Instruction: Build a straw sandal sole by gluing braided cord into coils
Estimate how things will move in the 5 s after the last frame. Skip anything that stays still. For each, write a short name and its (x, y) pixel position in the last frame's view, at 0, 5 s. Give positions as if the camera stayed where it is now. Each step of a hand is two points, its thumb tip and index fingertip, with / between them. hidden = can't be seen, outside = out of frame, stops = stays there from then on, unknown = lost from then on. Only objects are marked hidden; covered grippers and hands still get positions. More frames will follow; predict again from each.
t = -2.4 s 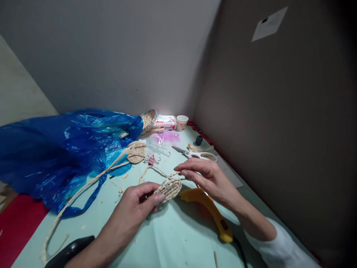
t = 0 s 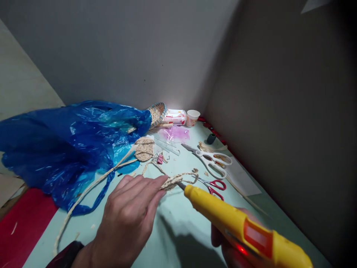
coiled braided straw sole: (169, 183) (153, 170)
left hand: (162, 189)/(169, 181) (152, 169)/(152, 170)

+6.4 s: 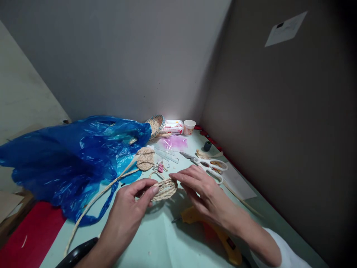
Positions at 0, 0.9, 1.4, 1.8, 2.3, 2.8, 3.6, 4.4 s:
coiled braided straw sole: (163, 191) (163, 213) (163, 213) (162, 214) (162, 219) (168, 200) (170, 198) (172, 205)
left hand: (162, 186)/(162, 187) (172, 191)/(174, 192) (173, 194)/(170, 198) (171, 195)/(168, 198) (174, 193)/(166, 200) (172, 193)/(173, 193) (170, 193)/(174, 195) (171, 197)/(173, 204)
right hand: (186, 185)/(170, 179) (182, 199)/(168, 193) (176, 197)/(167, 183) (172, 193)/(169, 192) (171, 199)/(170, 196) (176, 186)/(178, 183) (179, 185)/(180, 184) (176, 196)/(168, 193)

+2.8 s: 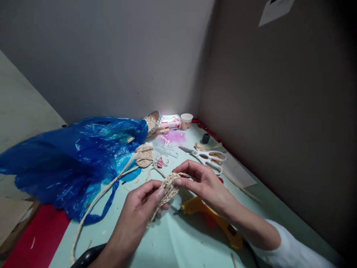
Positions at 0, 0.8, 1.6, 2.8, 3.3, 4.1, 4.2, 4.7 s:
coiled braided straw sole: (166, 194) (168, 192) (170, 198) (167, 196) (164, 194) (170, 197) (166, 205) (172, 213)
left hand: (170, 187)/(172, 187) (168, 187)/(173, 189) (169, 191)/(173, 197) (166, 185)/(168, 182) (170, 196)/(170, 201) (173, 196)/(172, 202) (174, 191)/(173, 204) (178, 194)/(188, 207)
right hand: (173, 179)/(176, 176) (176, 178)/(177, 178) (174, 189)/(167, 187) (174, 183)/(173, 188) (177, 186)/(167, 178) (177, 190)/(169, 194) (176, 190)/(168, 189) (185, 209)/(172, 192)

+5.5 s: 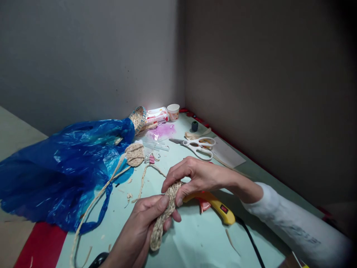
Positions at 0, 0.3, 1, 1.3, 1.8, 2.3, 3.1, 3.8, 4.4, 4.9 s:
coiled braided straw sole: (166, 210) (167, 209) (168, 212) (165, 213) (163, 216) (159, 205) (152, 219) (153, 238) (150, 204) (161, 208)
left hand: (173, 195)/(179, 210) (175, 196)/(180, 206) (175, 194)/(181, 205) (177, 196)/(179, 202) (176, 197)/(177, 209) (157, 180)/(165, 184) (155, 181)/(164, 182) (167, 198)/(176, 190) (151, 179)/(158, 180) (174, 209)/(167, 190)
right hand: (174, 206)/(163, 195) (175, 208)/(163, 194) (175, 207)/(160, 194) (177, 207)/(154, 181) (172, 208)/(162, 197) (163, 171)/(155, 167) (148, 185)/(154, 190) (160, 189)/(171, 198) unknown

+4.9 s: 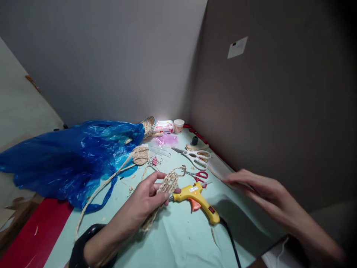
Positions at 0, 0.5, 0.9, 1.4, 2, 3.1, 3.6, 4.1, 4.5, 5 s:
coiled braided straw sole: (164, 192) (164, 184) (164, 185) (164, 181) (162, 182) (154, 187) (152, 181) (148, 178) (151, 181) (157, 182)
yellow hot glue gun: (196, 195) (196, 195) (196, 195) (196, 195) (196, 195) (193, 194) (195, 198) (209, 169) (185, 154) (186, 154)
left hand: (174, 192)/(169, 181) (168, 187)/(171, 182) (167, 186)/(171, 183) (164, 177)/(168, 179) (167, 174)/(167, 178) (158, 170)/(155, 174) (156, 170)/(154, 169) (153, 168)/(148, 165) (157, 172)/(151, 168) (161, 177)/(164, 175)
right hand: (239, 187)/(226, 187) (177, 170)/(173, 173) (177, 169)/(175, 172) (178, 169)/(174, 171) (171, 173)/(165, 172) (193, 193)/(199, 195) (204, 210)/(205, 209) (210, 181)/(200, 184) (178, 170)/(171, 163) (183, 166)/(176, 168)

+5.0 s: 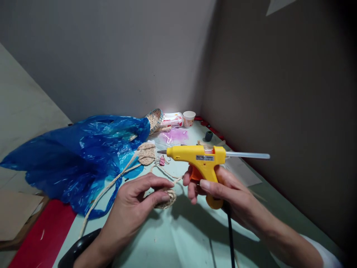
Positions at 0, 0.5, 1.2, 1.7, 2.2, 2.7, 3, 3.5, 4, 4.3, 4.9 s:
yellow hot glue gun: (202, 160) (232, 178) (227, 183) (226, 182) (228, 181) (228, 180) (228, 179) (231, 179) stops
left hand: (170, 190)/(173, 189) (170, 190)/(173, 186) (176, 197)/(181, 192) (171, 198)/(179, 194) (173, 196)/(178, 193) (170, 196)/(175, 192) (168, 194)/(174, 190) (169, 191)/(169, 186) (168, 186)/(164, 180) (168, 185)/(162, 177) (165, 183)/(158, 174)
right hand: (199, 180)/(189, 181) (236, 191)/(232, 207) (233, 197)/(230, 212) (232, 199)/(230, 213) (233, 198)/(227, 207) (232, 199)/(223, 203) (232, 197)/(235, 213) (232, 198)/(227, 208) (231, 198)/(236, 214) (233, 199)/(236, 213) (233, 202)/(236, 218)

